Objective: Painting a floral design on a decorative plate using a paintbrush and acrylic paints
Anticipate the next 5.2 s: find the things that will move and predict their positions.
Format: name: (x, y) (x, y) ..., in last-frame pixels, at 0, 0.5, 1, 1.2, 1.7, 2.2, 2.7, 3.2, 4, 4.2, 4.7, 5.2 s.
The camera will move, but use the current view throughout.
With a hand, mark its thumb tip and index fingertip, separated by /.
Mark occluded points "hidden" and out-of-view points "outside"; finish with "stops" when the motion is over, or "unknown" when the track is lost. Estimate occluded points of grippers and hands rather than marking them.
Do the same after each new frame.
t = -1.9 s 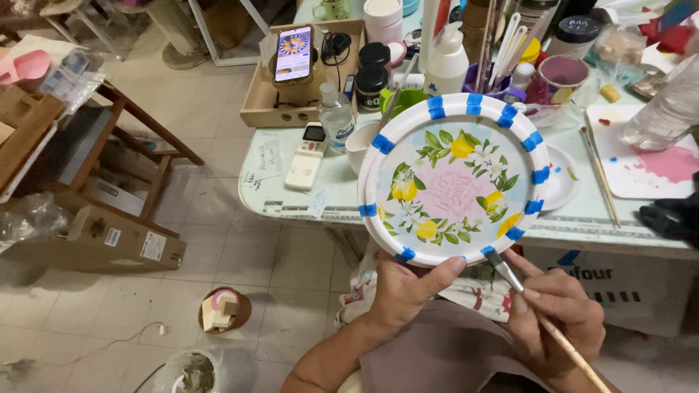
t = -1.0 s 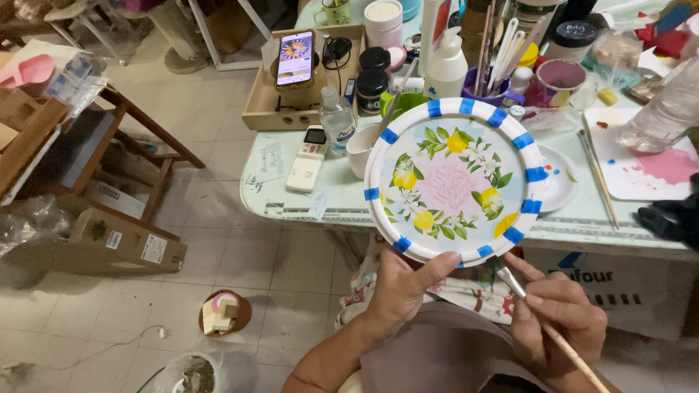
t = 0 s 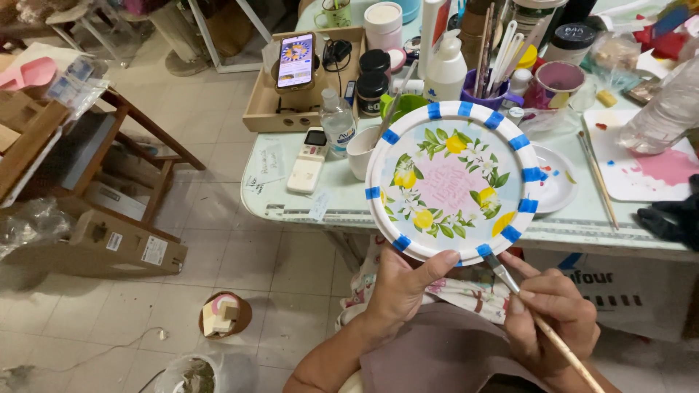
round lemon-wreath plate with blue-striped rim: (452, 183) (469, 195) (466, 195) (465, 196) (467, 198) (466, 198) (458, 193) (476, 200) stops
flat paintbrush with wooden handle: (548, 331) (625, 336) (569, 355) (559, 355) (557, 356) (555, 355) (567, 359) (563, 352) (533, 335) stops
left hand: (455, 256)/(439, 205) (460, 262)/(452, 218) (462, 268)/(458, 236) (463, 269)/(458, 236) (465, 271)/(461, 238) (463, 271)/(459, 236) (454, 263)/(451, 225) (441, 244)/(443, 219) (444, 241)/(450, 219) stops
right hand: (517, 300)/(528, 297) (579, 319)/(580, 315) (517, 315)/(533, 316) (509, 311)/(521, 311) (510, 308)/(520, 312) (508, 310)/(520, 315) (529, 325)/(543, 328) (536, 325)/(551, 328) (502, 288)/(522, 305) stops

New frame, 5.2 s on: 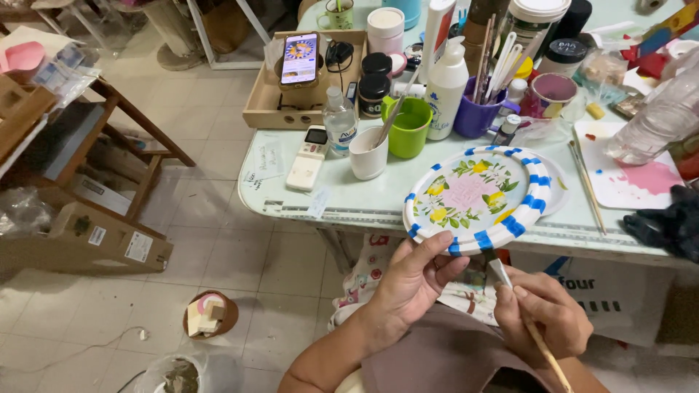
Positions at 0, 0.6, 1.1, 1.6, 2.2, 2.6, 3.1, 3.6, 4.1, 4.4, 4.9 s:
round lemon-wreath plate with blue-striped rim: (476, 200) (455, 188) (457, 187) (458, 188) (456, 183) (454, 185) (453, 185) (451, 184) (438, 172) stops
flat paintbrush with wooden handle: (532, 329) (615, 234) (595, 209) (591, 209) (551, 304) (524, 297) (523, 298) (524, 301) (535, 303) stops
left hand: (448, 237)/(451, 218) (428, 232)/(420, 208) (430, 230)/(421, 208) (431, 230)/(425, 209) (433, 218)/(431, 199) (432, 219)/(433, 200) (432, 219)/(433, 200) (434, 222)/(433, 199) (449, 235)/(440, 205) stops
right hand: (504, 286)/(522, 302) (574, 202)/(576, 200) (557, 182)/(558, 187) (556, 184)/(555, 188) (518, 289)/(538, 285) (496, 271)/(509, 276) (495, 267)/(509, 279) (495, 277)/(512, 281) (508, 273)/(518, 280) (508, 273)/(518, 279) (510, 279)/(521, 283)

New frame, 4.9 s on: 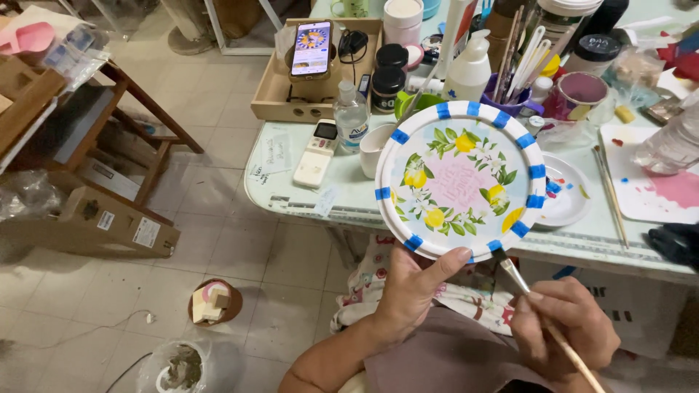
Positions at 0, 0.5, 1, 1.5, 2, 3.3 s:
round lemon-wreath plate with blue-striped rim: (460, 182) (465, 184) (466, 179) (468, 183) (472, 184) (512, 188)
flat paintbrush with wooden handle: (553, 329) (551, 329) (570, 334) (599, 333) (598, 342) (589, 291)
left hand: (468, 254)/(455, 213) (469, 256)/(457, 210) (466, 254)/(455, 208) (462, 251)/(454, 211) (464, 249)/(460, 213) (486, 255)/(492, 217)
right hand: (526, 299)/(538, 305) (535, 293)/(538, 308) (550, 312)/(562, 317) (589, 313)/(589, 307) (589, 363)/(563, 348) (528, 237)/(580, 218)

